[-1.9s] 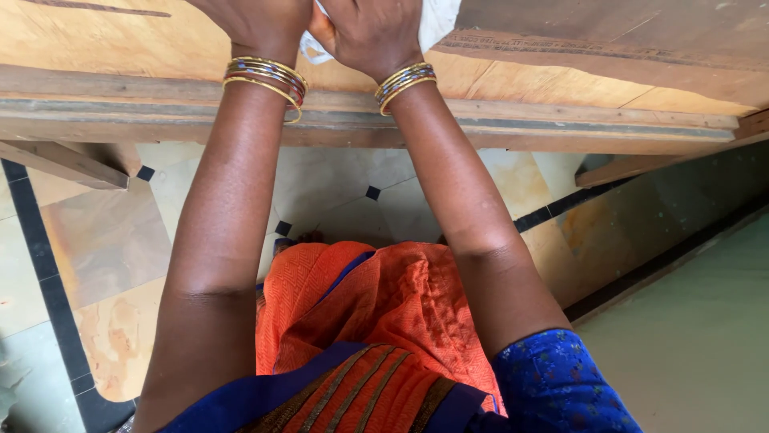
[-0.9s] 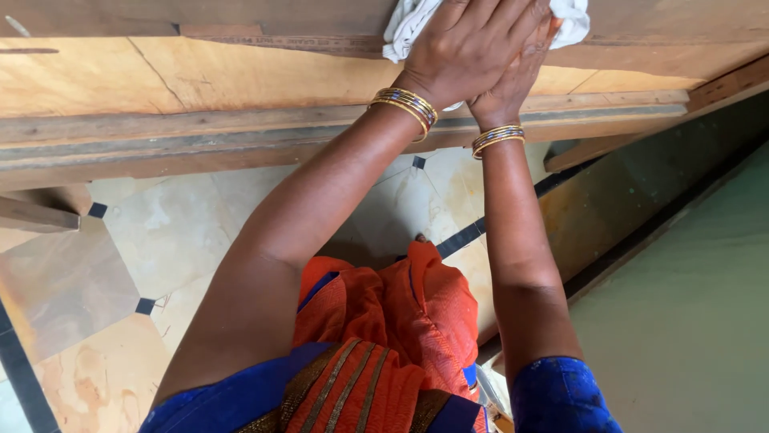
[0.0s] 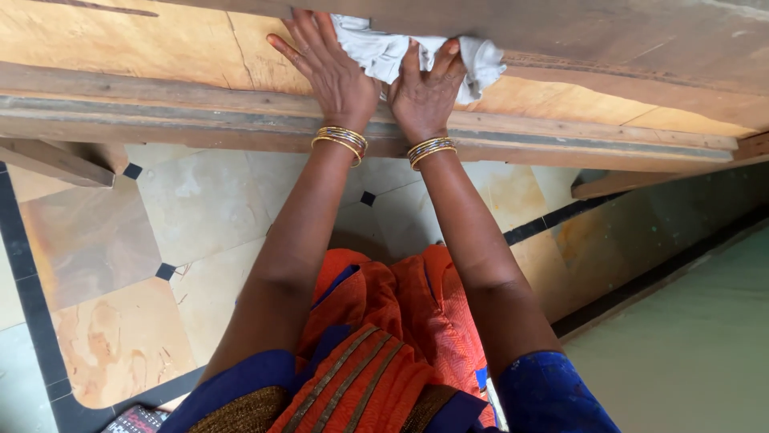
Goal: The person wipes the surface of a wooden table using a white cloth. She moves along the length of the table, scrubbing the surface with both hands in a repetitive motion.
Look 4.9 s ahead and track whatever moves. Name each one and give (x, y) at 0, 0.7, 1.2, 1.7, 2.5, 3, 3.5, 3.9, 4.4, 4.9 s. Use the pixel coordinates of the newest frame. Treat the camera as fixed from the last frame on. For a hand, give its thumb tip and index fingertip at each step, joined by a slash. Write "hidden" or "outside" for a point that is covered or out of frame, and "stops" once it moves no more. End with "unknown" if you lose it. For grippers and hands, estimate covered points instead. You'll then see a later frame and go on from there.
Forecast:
white cloth: (411, 55) (377, 93) (463, 74) (462, 111) (538, 105) (520, 123) (595, 121) (577, 132) (597, 132) (635, 133)
left hand: (365, 53)/(320, 11) (357, 118)/(333, 76) (433, 100)/(456, 61) (437, 141)/(458, 101) (494, 109)/(542, 69) (480, 153)/(510, 119) (580, 112)/(594, 101) (536, 147)/(537, 135) (554, 154)/(553, 149) unknown
right hand: (406, 65)/(416, 40) (383, 131)/(388, 109) (487, 75)/(496, 48) (463, 140)/(473, 113) (561, 95)/(587, 67) (520, 151)/(531, 117) (630, 121)/(639, 107) (577, 147)/(608, 119) (623, 133)/(646, 118) (691, 128)/(700, 125)

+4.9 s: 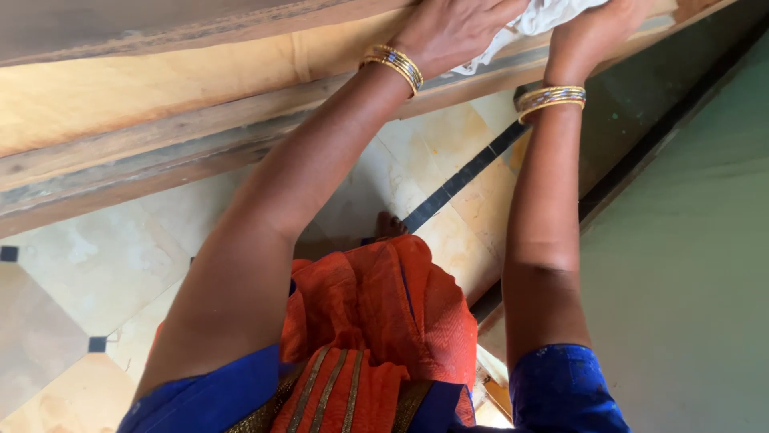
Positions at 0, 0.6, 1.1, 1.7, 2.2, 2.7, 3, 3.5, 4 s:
white cloth: (535, 19) (444, 52) (330, 70) (87, 120) outside outside outside (87, 124) (214, 98)
right hand: outside (459, 52)/(486, 20) (348, 86)/(361, 57) (139, 125)/(129, 100) outside outside (26, 178)/outside (135, 146)/(88, 105) (252, 131)/(227, 86)

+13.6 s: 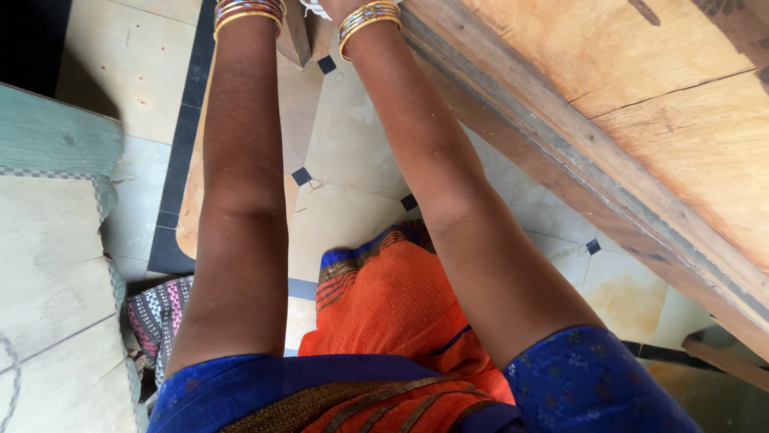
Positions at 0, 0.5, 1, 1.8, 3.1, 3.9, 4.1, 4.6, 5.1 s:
white cloth: (315, 7) outside (427, 28) (626, 175) (640, 196) outside outside outside outside

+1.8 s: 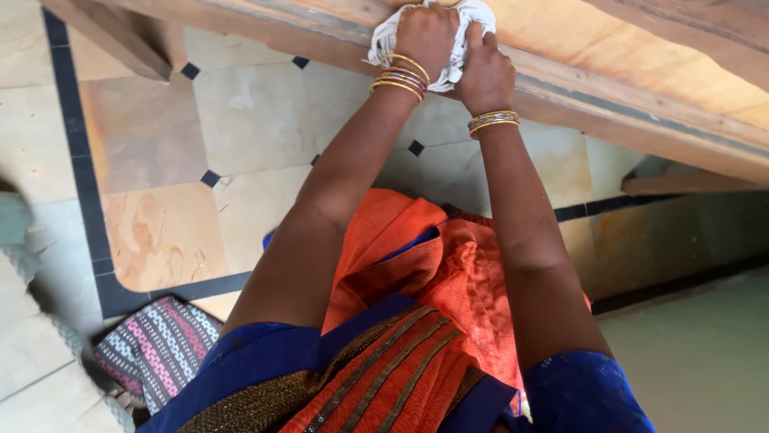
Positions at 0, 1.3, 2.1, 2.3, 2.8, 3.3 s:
white cloth: (445, 41) (470, 56) (692, 110) (706, 115) (684, 140) outside
left hand: (440, 31)/(439, 19) (457, 40)/(453, 30) (680, 112)/(691, 103) (682, 124)/(708, 103) (659, 126)/(692, 109) outside
right hand: (465, 62)/(474, 28) (484, 61)/(489, 31) (683, 123)/(712, 111) (696, 127)/(731, 104) (667, 125)/(663, 125) (755, 196)/(754, 192)

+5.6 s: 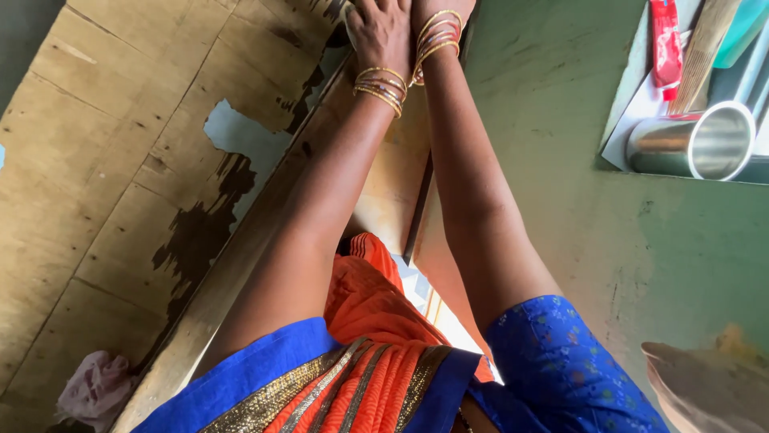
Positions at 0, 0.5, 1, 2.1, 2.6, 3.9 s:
white cloth: hidden (354, 21) (371, 78) (268, 248) (203, 334) (192, 401)
right hand: outside/(433, 5) outside/(432, 6) (371, 43)/(388, 43) (253, 242)/(272, 225) (207, 315)/(213, 304) (180, 383)/(193, 371)

